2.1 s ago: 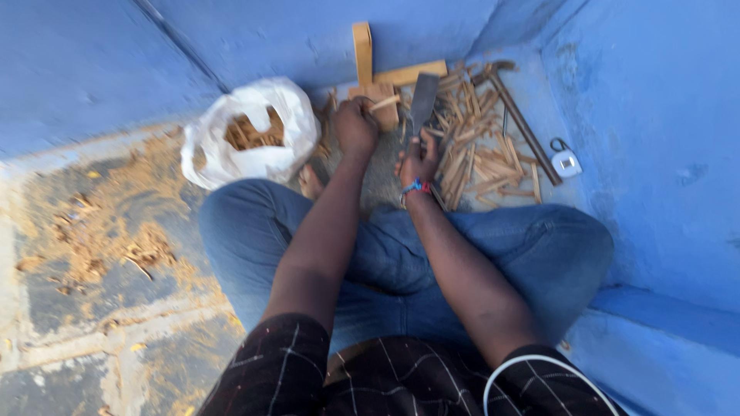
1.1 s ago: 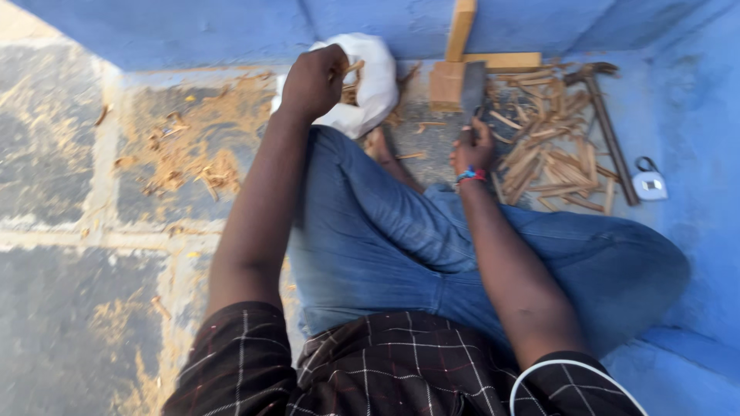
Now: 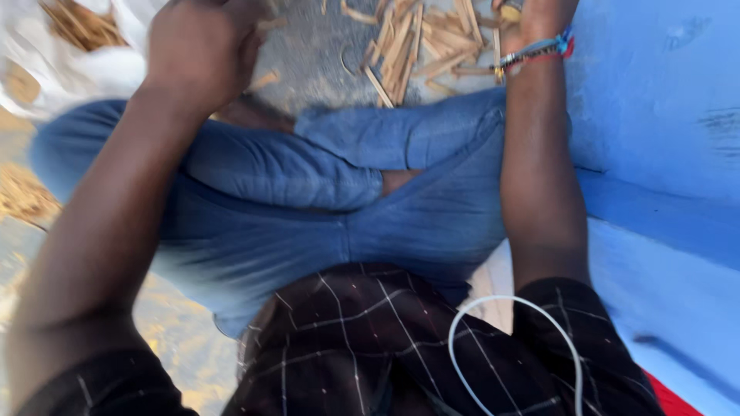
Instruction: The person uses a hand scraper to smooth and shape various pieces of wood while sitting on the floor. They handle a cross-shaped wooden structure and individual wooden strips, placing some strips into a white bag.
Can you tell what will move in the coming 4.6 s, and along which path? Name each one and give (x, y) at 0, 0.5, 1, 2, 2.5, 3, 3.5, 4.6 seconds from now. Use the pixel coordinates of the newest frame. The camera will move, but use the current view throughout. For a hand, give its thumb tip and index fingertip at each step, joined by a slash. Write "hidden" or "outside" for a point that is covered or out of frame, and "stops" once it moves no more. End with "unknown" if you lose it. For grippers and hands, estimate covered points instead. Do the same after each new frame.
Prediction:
thin wooden strip: hidden hidden outside (374, 22) outside outside outside outside
left hand: (259, 42)/(262, 25) (407, 22)/(404, 16) (409, 35)/(403, 25) outside outside outside outside outside

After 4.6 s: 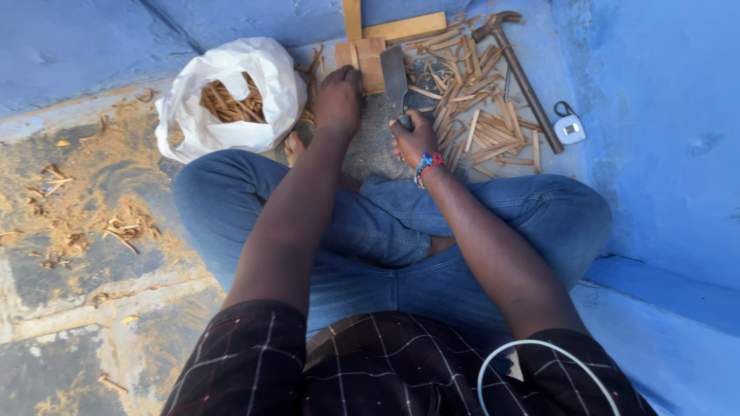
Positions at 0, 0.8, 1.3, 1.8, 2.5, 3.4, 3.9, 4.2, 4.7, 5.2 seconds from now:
flat metal hand scraper: (397, 88) (385, 102) (384, 105) (375, 104) (371, 82) (397, 65) (381, 94) (382, 102) stops
left hand: (355, 85)/(357, 74) (354, 84)/(355, 63) (382, 106)/(389, 121) (378, 102)/(378, 120) (369, 85)/(388, 104) (343, 83)/(344, 84) (350, 87)/(352, 81) stops
right hand: (391, 121)/(395, 121) (384, 136)/(392, 117) (390, 144)/(398, 117) (383, 140)/(377, 118) (380, 118)/(372, 105) (388, 109)/(402, 86) (384, 128)/(391, 107) (382, 131)/(390, 111) stops

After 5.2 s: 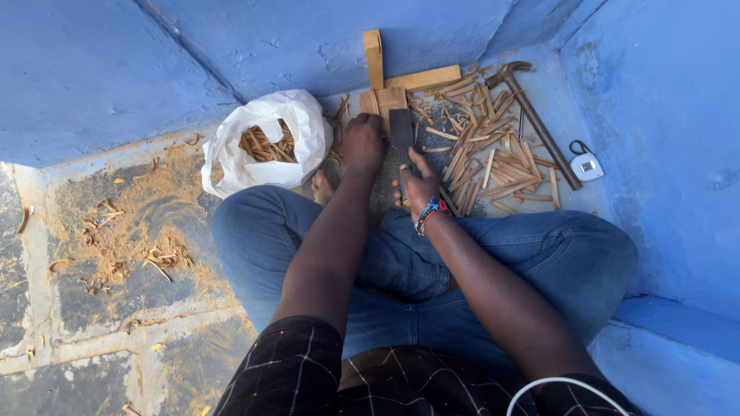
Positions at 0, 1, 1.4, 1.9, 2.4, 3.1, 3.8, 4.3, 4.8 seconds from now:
flat metal hand scraper: (401, 139) (399, 139) (391, 145) (390, 121) (391, 125) (440, 102) (419, 134) (414, 139) (399, 135)
thin wooden strip: (375, 103) (382, 97) (382, 97) (382, 97) (382, 97) (376, 95) (383, 109) (390, 100) (390, 100)
left hand: (375, 128)/(379, 123) (398, 144)/(402, 153) (392, 147)/(398, 157) (391, 129)/(397, 145) (393, 129)/(402, 148) (376, 127)/(377, 118) (382, 131)/(384, 125) (404, 140)/(402, 147) (402, 144)/(415, 161)
right hand: (401, 166)/(409, 147) (402, 175)/(405, 155) (399, 172)/(396, 156) (399, 157)/(396, 139) (398, 153)/(394, 140) (427, 142)/(441, 123) (417, 161)/(424, 144) (415, 171)/(420, 151) (408, 169)/(406, 153)

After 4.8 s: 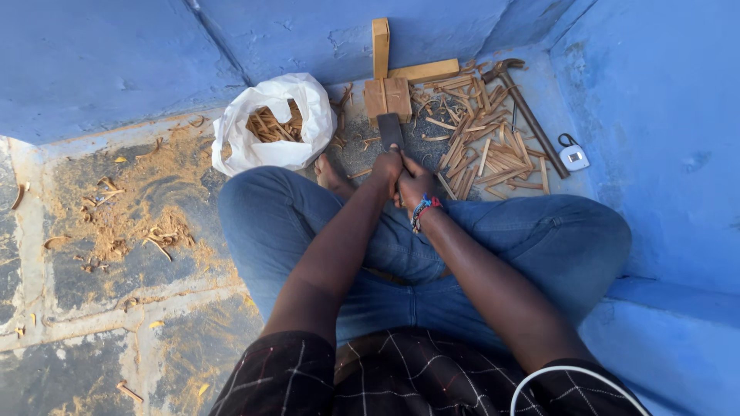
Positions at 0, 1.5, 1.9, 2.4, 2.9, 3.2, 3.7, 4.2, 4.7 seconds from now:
flat metal hand scraper: (392, 138) (424, 127) (418, 130) (403, 135) (400, 139) (393, 151) (392, 140) (389, 126) (392, 116)
left hand: (394, 146)/(406, 164) (377, 129)/(378, 124) (373, 129)/(379, 121) (376, 122)/(378, 111) (400, 144)/(405, 161) (395, 152)/(399, 162) (395, 147)/(394, 159) (393, 132)/(389, 146) (384, 120)/(383, 134)
right hand: (400, 169)/(398, 154) (420, 151)/(429, 137) (414, 157)/(422, 141) (405, 162)/(411, 145) (406, 174)/(407, 157) (402, 178)/(399, 164) (400, 172)/(395, 164) (400, 157)/(396, 146) (399, 146)/(399, 128)

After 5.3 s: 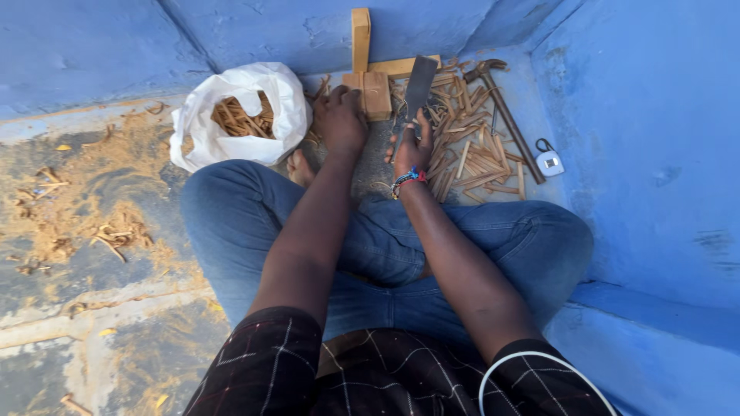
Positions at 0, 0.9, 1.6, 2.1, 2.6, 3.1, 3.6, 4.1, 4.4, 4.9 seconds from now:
flat metal hand scraper: (416, 92) (380, 118) (374, 115) (375, 107) (376, 102) (379, 104) (377, 106) (392, 105) (404, 111) (391, 115)
thin wooden strip: (362, 91) (361, 76) (361, 76) (361, 76) (361, 76) (361, 76) (361, 76) (361, 76) (360, 82) (378, 92)
left hand: (358, 110)/(358, 95) (357, 113)/(346, 105) (373, 122)/(369, 138) (373, 109)/(378, 128) (377, 108)/(376, 127) (379, 110)/(382, 134) (377, 112)/(380, 133) (371, 105)/(376, 125) (365, 108)/(357, 94) (358, 99)/(364, 89)
right hand: (408, 124)/(417, 107) (381, 151)/(384, 134) (377, 152)/(376, 138) (379, 139)/(381, 122) (380, 138)/(380, 122) (381, 141)/(382, 125) (381, 138)/(381, 125) (391, 136)/(396, 123) (395, 142)/(405, 131) (383, 145)/(391, 131)

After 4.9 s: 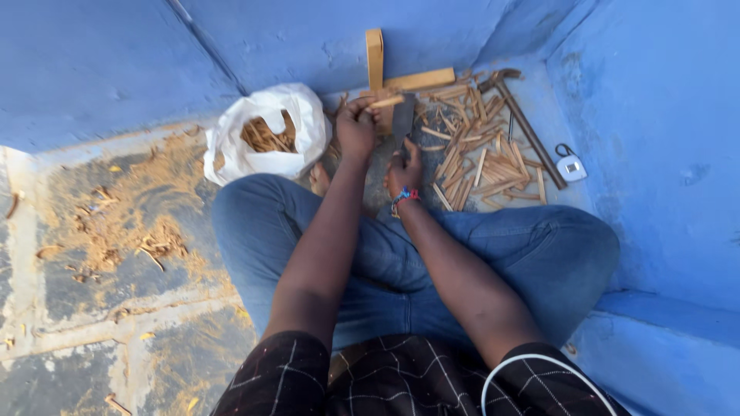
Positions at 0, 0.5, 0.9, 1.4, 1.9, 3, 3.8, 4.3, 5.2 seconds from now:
flat metal hand scraper: (402, 125) (388, 129) (389, 131) (407, 125) (394, 125) (386, 127) (382, 115) (401, 117) (401, 119)
thin wooden strip: (385, 103) (388, 92) (398, 100) (381, 100) (368, 100) (378, 94) (374, 97) stops
left hand: (369, 110)/(374, 101) (386, 81)/(392, 66) (386, 85)/(392, 77) (362, 112)/(363, 109) (373, 129)/(371, 120) (373, 126)/(359, 104) (372, 124)/(359, 101) (370, 124)/(373, 119) (374, 127)/(373, 108)

